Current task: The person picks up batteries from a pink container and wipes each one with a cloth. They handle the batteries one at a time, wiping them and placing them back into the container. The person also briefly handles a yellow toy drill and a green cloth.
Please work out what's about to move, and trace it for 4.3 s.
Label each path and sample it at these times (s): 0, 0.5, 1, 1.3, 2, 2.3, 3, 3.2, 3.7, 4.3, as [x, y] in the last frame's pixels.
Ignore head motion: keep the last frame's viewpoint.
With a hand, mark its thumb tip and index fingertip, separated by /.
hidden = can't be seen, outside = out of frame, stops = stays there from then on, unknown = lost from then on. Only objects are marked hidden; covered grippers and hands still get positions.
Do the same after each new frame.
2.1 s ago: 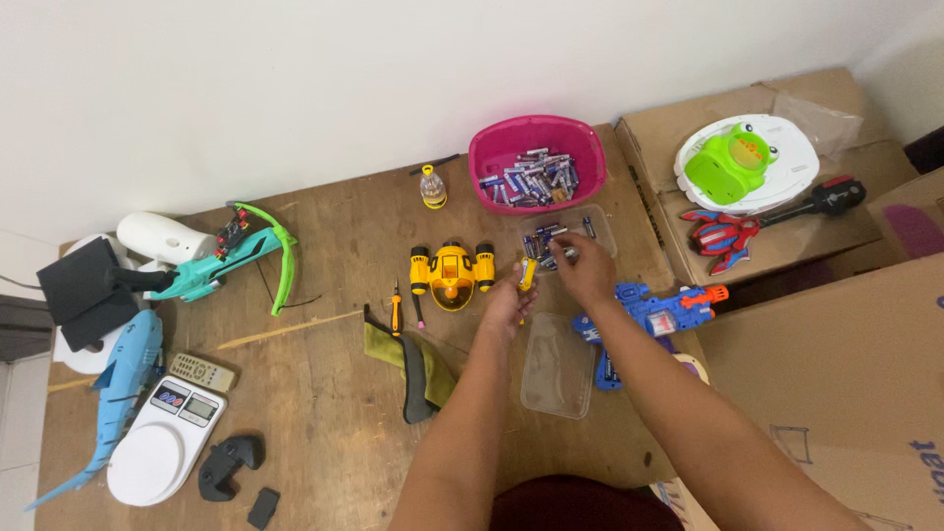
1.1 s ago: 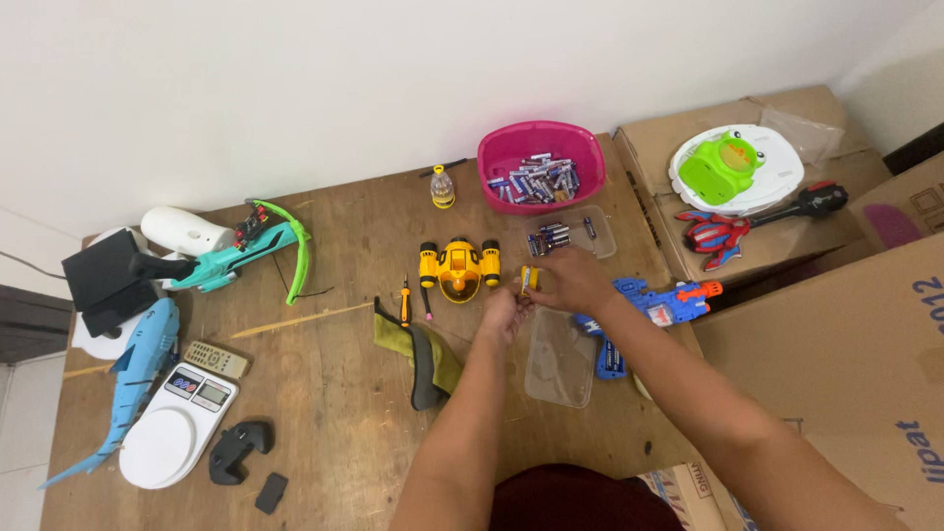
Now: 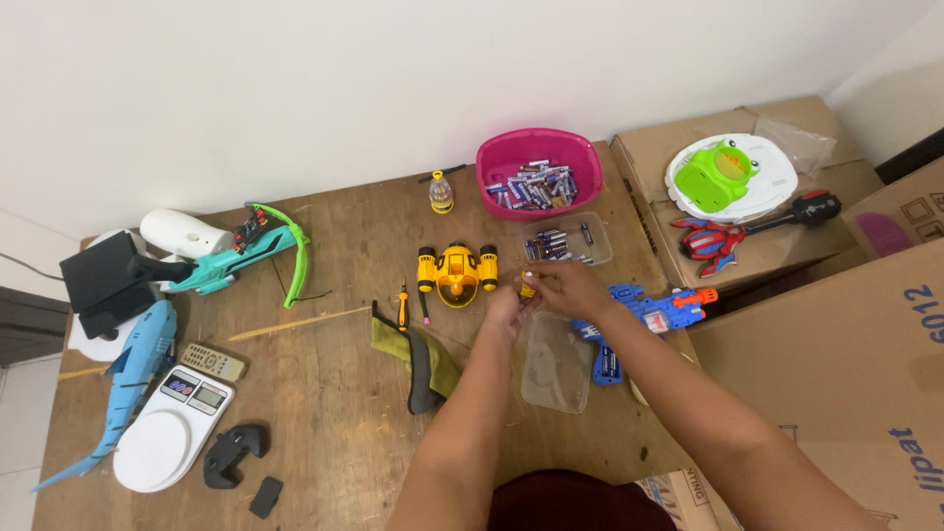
blue and silver battery: [527, 276] [589, 232] hidden hidden hidden hidden hidden hidden hidden hidden
blue and silver battery: hidden hidden hidden [581, 252] [529, 275] [523, 280] [514, 282] [514, 281] [515, 282] [524, 287]
right hand: [528, 281]/[526, 268] [599, 222]/[589, 229] [575, 258]/[585, 240] [572, 258]/[583, 249] [536, 268]/[533, 266] [533, 273]/[531, 267] [522, 297]/[520, 277] [518, 309]/[518, 273] [520, 308]/[519, 272] [529, 311]/[529, 280]

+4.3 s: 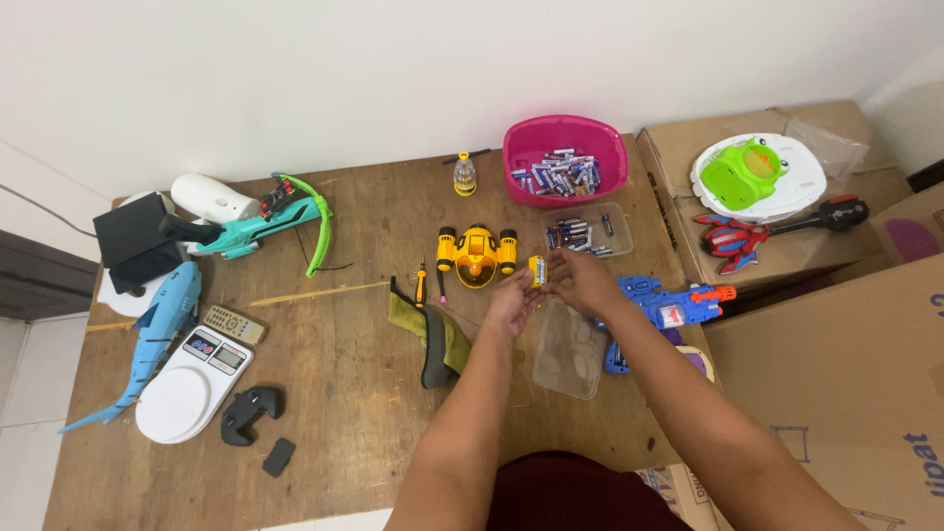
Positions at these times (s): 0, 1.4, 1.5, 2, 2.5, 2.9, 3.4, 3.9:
yellow battery holder: [538, 270] [544, 268] [541, 267] [539, 265] [547, 268] [537, 271] [533, 275] [522, 283]
blue and silver battery: [541, 270] [592, 246] [585, 242] [543, 253] [552, 252] hidden hidden hidden
left hand: [528, 273]/[539, 267] [534, 270]/[543, 269] [532, 269]/[540, 268] [530, 270]/[537, 266] [536, 271]/[542, 274] [529, 271]/[539, 274] [525, 274]/[536, 276] [515, 283]/[520, 283]
right hand: [546, 291]/[548, 261] [574, 243]/[579, 234] [573, 248]/[577, 238] [544, 270]/[542, 247] [545, 284]/[546, 244] [544, 280]/[539, 259] [544, 272]/[539, 262] [584, 247]/[584, 235]

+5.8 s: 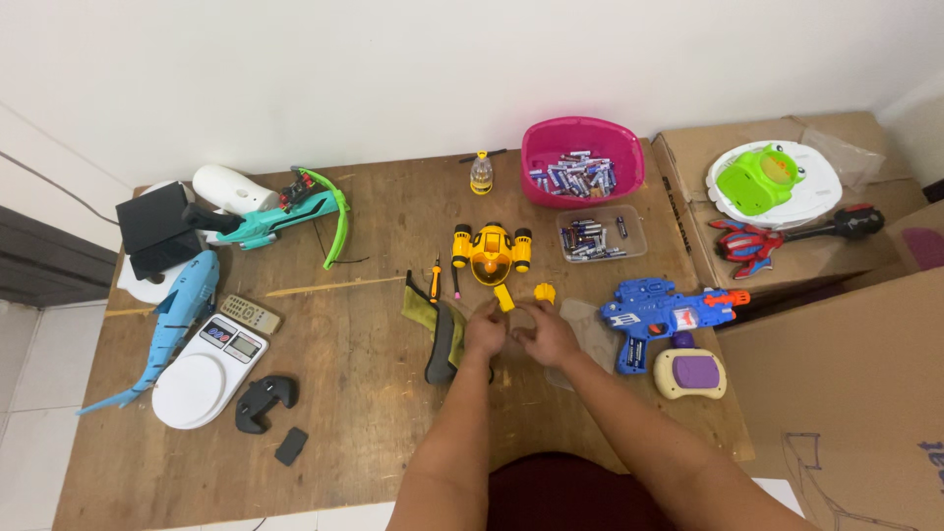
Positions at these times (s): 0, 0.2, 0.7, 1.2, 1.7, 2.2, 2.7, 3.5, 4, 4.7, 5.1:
green and grey cloth: [438, 329] [438, 329] [438, 329] [438, 329] [438, 329] [438, 329] [438, 329] [438, 329] [438, 329] [438, 329] [456, 354]
blue and silver battery: hidden hidden hidden hidden hidden hidden hidden hidden [573, 145] [506, 262] [496, 292]
left hand: [503, 317]/[497, 297] [505, 319]/[497, 299] [507, 321]/[496, 295] [508, 321]/[494, 293] [508, 316]/[491, 288] [528, 266]/[523, 266] [566, 175]/[564, 172] [564, 168]/[560, 164] [567, 158]/[567, 149] [482, 265]/[468, 259] [441, 324]/[414, 297]
right hand: [516, 335]/[519, 303] [515, 336]/[517, 305] [518, 344]/[515, 309] [524, 347]/[522, 315] [518, 337]/[518, 298] [541, 288]/[541, 267] [580, 177]/[581, 162] [579, 161]/[568, 156] [568, 152]/[569, 143] [502, 272]/[505, 253] [494, 308]/[496, 278]

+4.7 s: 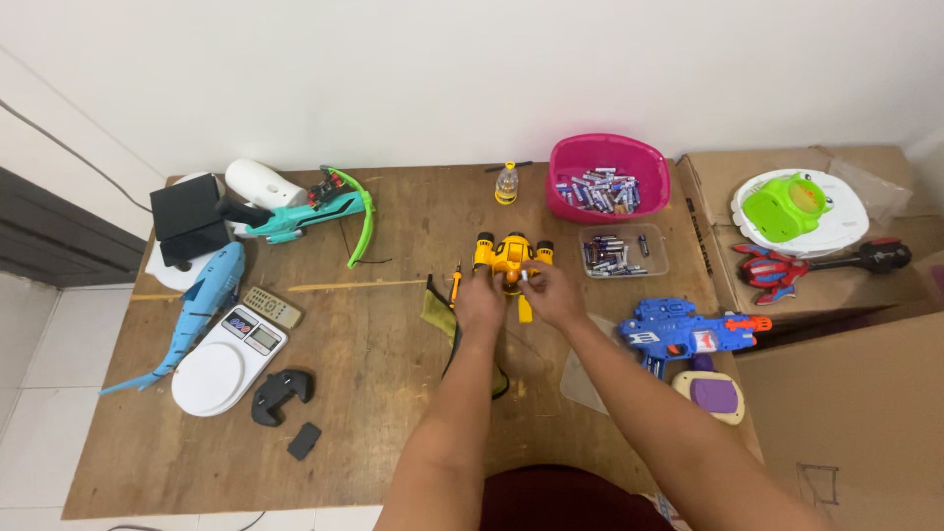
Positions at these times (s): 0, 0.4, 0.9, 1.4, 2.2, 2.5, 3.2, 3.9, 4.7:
green and grey cloth: [447, 322] [467, 363] [469, 370] [489, 331] [526, 300] [538, 310] [543, 324] stops
blue and silver battery: [524, 274] [511, 304] [515, 291] [522, 271] [528, 251] hidden hidden hidden hidden
left hand: [500, 276]/[486, 268] [455, 331]/[429, 303] [460, 304]/[449, 304] [482, 265]/[499, 266] [526, 251]/[530, 246] [533, 263]/[541, 259] [533, 266]/[539, 261] [529, 271]/[532, 259] [543, 264]/[543, 251]
right hand: [520, 284]/[523, 265] [508, 319]/[512, 289] [515, 305]/[513, 282] [523, 281]/[519, 260] [536, 253]/[532, 248] [542, 265]/[537, 264] [542, 266]/[537, 269] [611, 233]/[598, 240] [548, 250]/[532, 262]

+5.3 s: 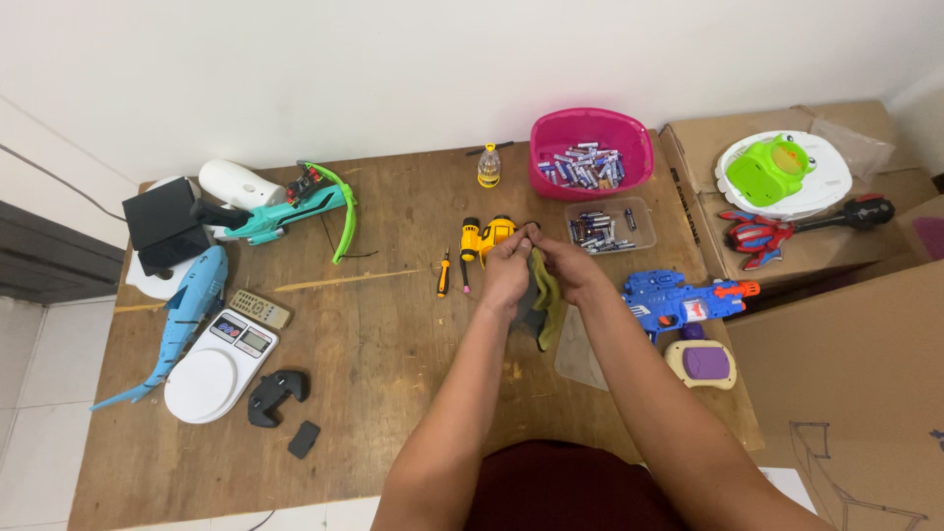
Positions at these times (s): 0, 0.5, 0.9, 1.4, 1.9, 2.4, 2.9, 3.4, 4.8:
green and grey cloth: [541, 299] [543, 297] [543, 296] [540, 298] [543, 298] [542, 295] [538, 302] [542, 299] [517, 300]
left hand: [526, 241]/[533, 229] [525, 240]/[532, 226] [526, 240]/[532, 225] [525, 239]/[532, 224] [527, 239]/[532, 226] [526, 239]/[530, 223] [524, 242]/[528, 226] [523, 241]/[527, 226] [510, 238]/[516, 253]

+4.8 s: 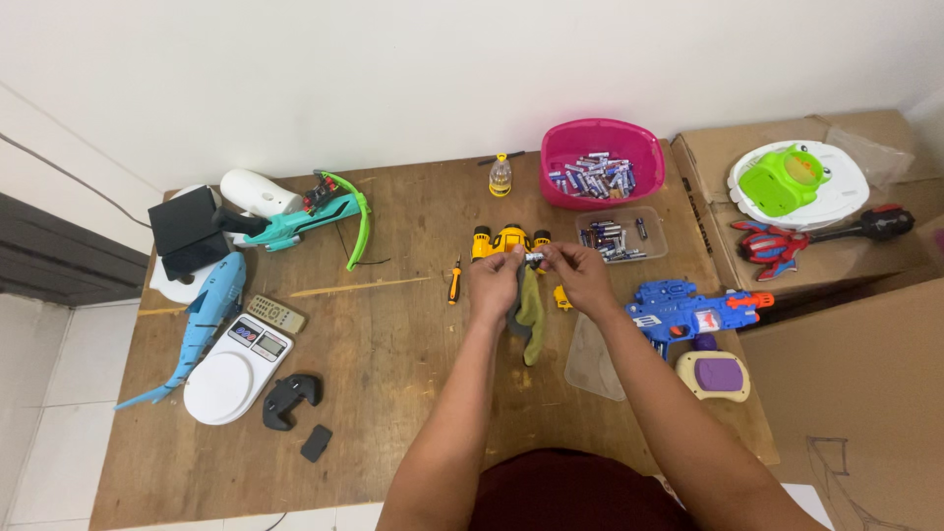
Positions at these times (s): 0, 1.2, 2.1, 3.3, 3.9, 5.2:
blue and silver battery: [534, 257] [535, 254] [551, 240] [541, 240] [541, 240] hidden
left hand: [519, 249]/[526, 263] [517, 258]/[524, 264] [532, 242]/[525, 231] [536, 241]/[531, 239] stops
right hand: [547, 252]/[538, 251] [531, 264]/[538, 250] [566, 243]/[543, 238] [553, 242]/[532, 245] [553, 245]/[527, 247] [545, 245]/[535, 244]

